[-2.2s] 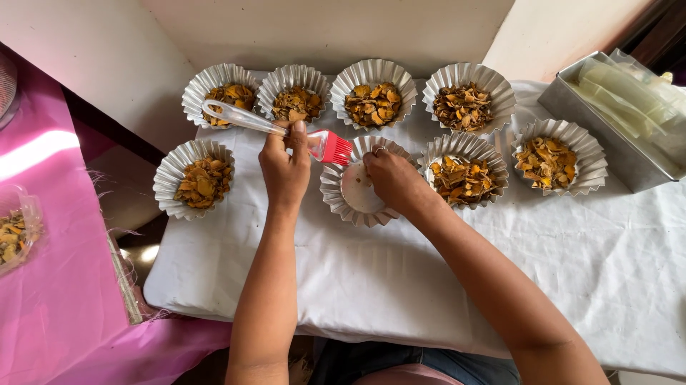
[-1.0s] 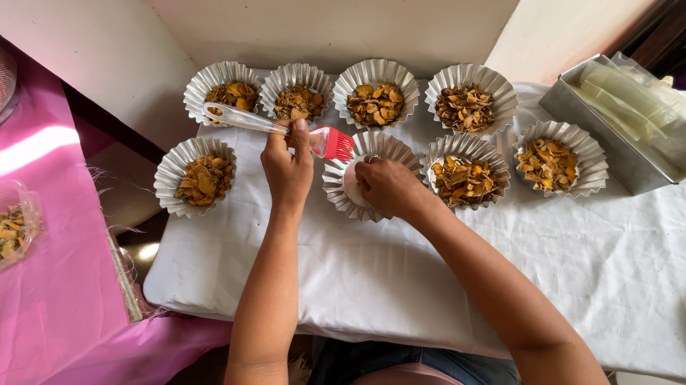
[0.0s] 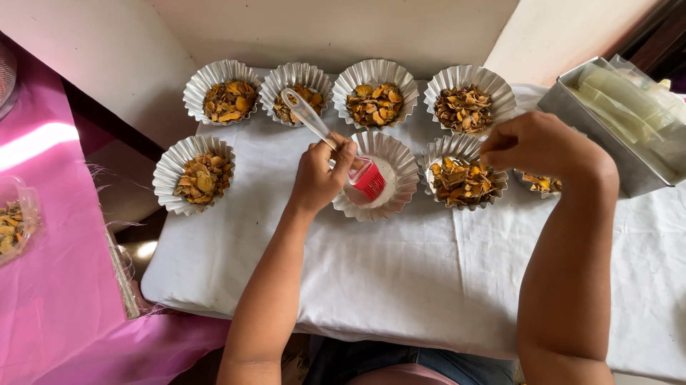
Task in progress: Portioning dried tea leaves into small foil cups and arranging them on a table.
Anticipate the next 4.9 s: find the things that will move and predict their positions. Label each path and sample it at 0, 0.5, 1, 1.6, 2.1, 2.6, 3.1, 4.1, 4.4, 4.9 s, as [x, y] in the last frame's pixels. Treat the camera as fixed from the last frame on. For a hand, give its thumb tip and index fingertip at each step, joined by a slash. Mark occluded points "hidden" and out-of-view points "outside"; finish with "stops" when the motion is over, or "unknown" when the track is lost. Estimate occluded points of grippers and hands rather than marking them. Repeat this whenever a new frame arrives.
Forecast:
red silicone brush with clear handle: [334, 142] [277, 131] [247, 129] [260, 129] [293, 130] [292, 130] [286, 134] [322, 154] [309, 173] [309, 182]
left hand: [353, 147]/[354, 153] [308, 124]/[316, 131] [292, 120]/[301, 130] [292, 119]/[302, 130] [302, 123]/[313, 134] [299, 124]/[307, 131] [291, 127]/[296, 124] [315, 147]/[323, 132] [295, 207]/[319, 170] [285, 199]/[316, 164]
right hand: [495, 162]/[489, 167] [449, 134]/[444, 129] [368, 191]/[354, 186] [367, 187]/[367, 182] [375, 146]/[369, 144] [466, 157]/[471, 160] [458, 146]/[497, 165] [461, 148]/[464, 154] stops

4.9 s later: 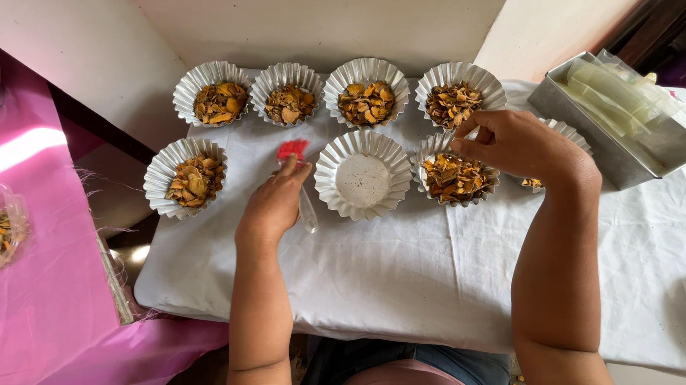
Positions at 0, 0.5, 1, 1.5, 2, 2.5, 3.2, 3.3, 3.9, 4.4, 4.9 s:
empty fluted foil cup: [362, 175] [362, 175] [365, 176] [323, 180] [321, 172] [321, 173] [314, 167] [309, 159] [436, 184] [657, 298] [648, 299]
fluted foil cup of dried tea: [456, 170] [456, 170] [456, 170] [456, 170] [452, 168] [427, 181] [405, 177] stops
left hand: [279, 201]/[308, 164] [273, 200]/[293, 174] [333, 168]/[321, 149] [274, 166]/[276, 151] [273, 164]/[272, 153] [273, 162]/[271, 155] [263, 159]/[265, 160] [257, 154]/[259, 159] [306, 140]/[317, 141] [354, 165]/[353, 154] [357, 179]/[369, 172]
right hand: [456, 144]/[458, 148] [435, 185]/[449, 169] [446, 155]/[452, 142] [456, 149]/[464, 130] [440, 176]/[454, 143] [412, 206]/[408, 165] [417, 176]/[422, 141] [421, 174]/[425, 137] [477, 243]/[459, 204] [638, 358]/[657, 310] [649, 260]/[658, 234]

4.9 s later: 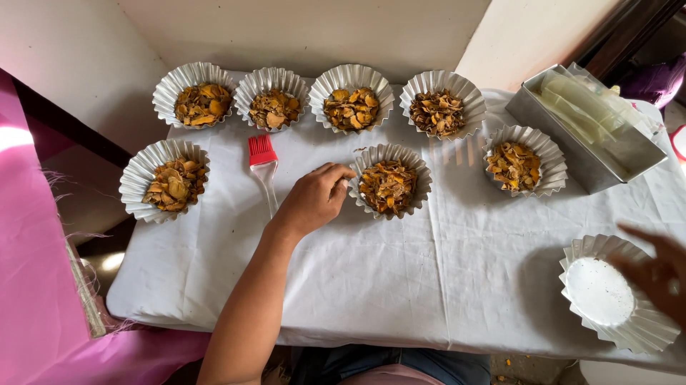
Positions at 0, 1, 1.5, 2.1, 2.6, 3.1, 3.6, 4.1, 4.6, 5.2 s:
fluted foil cup of dried tea: [389, 181] [344, 183] [349, 190] stops
small clear plastic bag: hidden [598, 72] [433, 220] [439, 213] [400, 217] [386, 205] [407, 181] [393, 186] [391, 186] [383, 188]
left hand: [342, 183]/[354, 176] [320, 157]/[300, 160] [407, 241]/[408, 185] [413, 262]/[403, 186] [394, 220]/[400, 218] [374, 205]/[393, 210] [363, 203]/[351, 167] [357, 202]/[359, 186] [349, 185]/[357, 168] [369, 189]/[368, 170]
right hand: [616, 259]/[623, 235] [634, 87]/[641, 83] [428, 194]/[430, 194] [398, 270]/[440, 160] [376, 239]/[394, 180] [376, 234]/[389, 171] [397, 202]/[401, 152] [385, 209]/[388, 158] [380, 210]/[393, 153] [371, 217]/[383, 159]

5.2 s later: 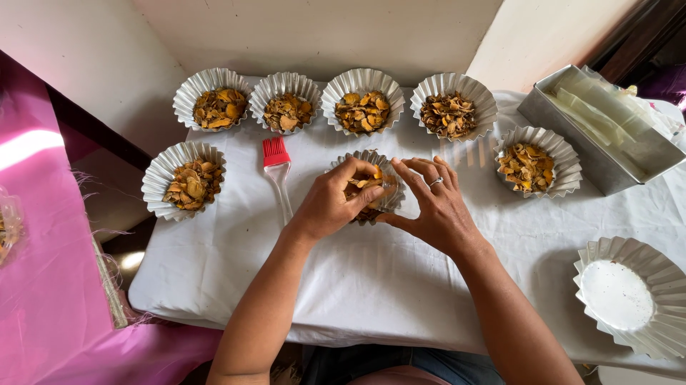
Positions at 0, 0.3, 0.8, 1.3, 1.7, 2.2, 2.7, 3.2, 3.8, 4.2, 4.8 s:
small clear plastic bag: [392, 189] [392, 188] [394, 186] [409, 181] [411, 182] [408, 185] [398, 187] [405, 186] [404, 185] [393, 149] [394, 150]
handful of dried tea pieces: hidden hidden hidden hidden hidden [352, 171] [376, 181] [383, 177] hidden hidden hidden
left hand: [378, 190]/[377, 171] [370, 194]/[385, 175] [376, 189]/[374, 183] [361, 176]/[365, 160] [376, 213]/[376, 182] [368, 177]/[364, 174] [380, 185]/[381, 176] [384, 184]/[388, 164] [399, 204]/[399, 180] [358, 168]/[365, 147] [358, 169]/[367, 146]
right hand: [380, 218]/[392, 160] [379, 216]/[396, 157] [376, 214]/[402, 153] [387, 202]/[420, 147] [389, 207]/[415, 146] [391, 211]/[412, 148] [381, 214]/[399, 153] [380, 206]/[421, 144] [386, 206]/[418, 150] [451, 158]/[460, 135] [432, 163]/[428, 151]

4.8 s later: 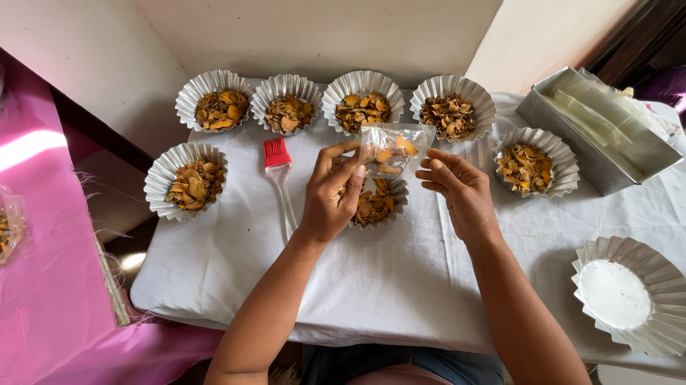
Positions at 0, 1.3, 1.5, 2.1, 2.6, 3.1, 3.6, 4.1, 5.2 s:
small clear plastic bag: [394, 151] [401, 182] [433, 170] [425, 169] [427, 168] [430, 168] [425, 171] [418, 171] [415, 174]
left hand: [360, 169]/[368, 147] [400, 203]/[406, 172] [367, 177]/[379, 154] [389, 212]/[396, 190] [379, 209]/[378, 201] [387, 173]/[391, 159] [390, 167]/[392, 153] [395, 171]/[383, 163] [392, 165]/[390, 137]
right hand: [432, 164]/[429, 152] [396, 196]/[423, 148] [417, 184]/[450, 139] [416, 190]/[440, 142] [424, 190]/[440, 146] [430, 185]/[444, 152] [422, 188]/[437, 150] [423, 188]/[432, 147] [410, 195]/[426, 153]

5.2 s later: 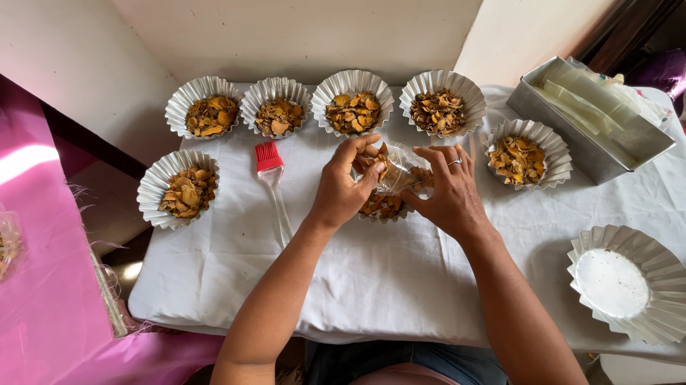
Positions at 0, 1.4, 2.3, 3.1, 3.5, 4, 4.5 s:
small clear plastic bag: [406, 172] [399, 183] [425, 166] [413, 171] [407, 174] stops
handful of dried tea pieces: [371, 159] [373, 180] hidden hidden hidden hidden hidden
handful of dried tea pieces: hidden hidden hidden [357, 160] [366, 155] [365, 157] [369, 172]
left hand: [381, 164]/[377, 136] [398, 192]/[385, 181] [389, 221]/[386, 190] [370, 164]/[366, 160] [377, 154]/[368, 153] [377, 160]/[368, 155] [380, 173]/[382, 162]
right hand: [402, 194]/[416, 151] [390, 206]/[402, 157] [410, 189]/[436, 139] [405, 193]/[419, 144] [399, 196]/[415, 147] stops

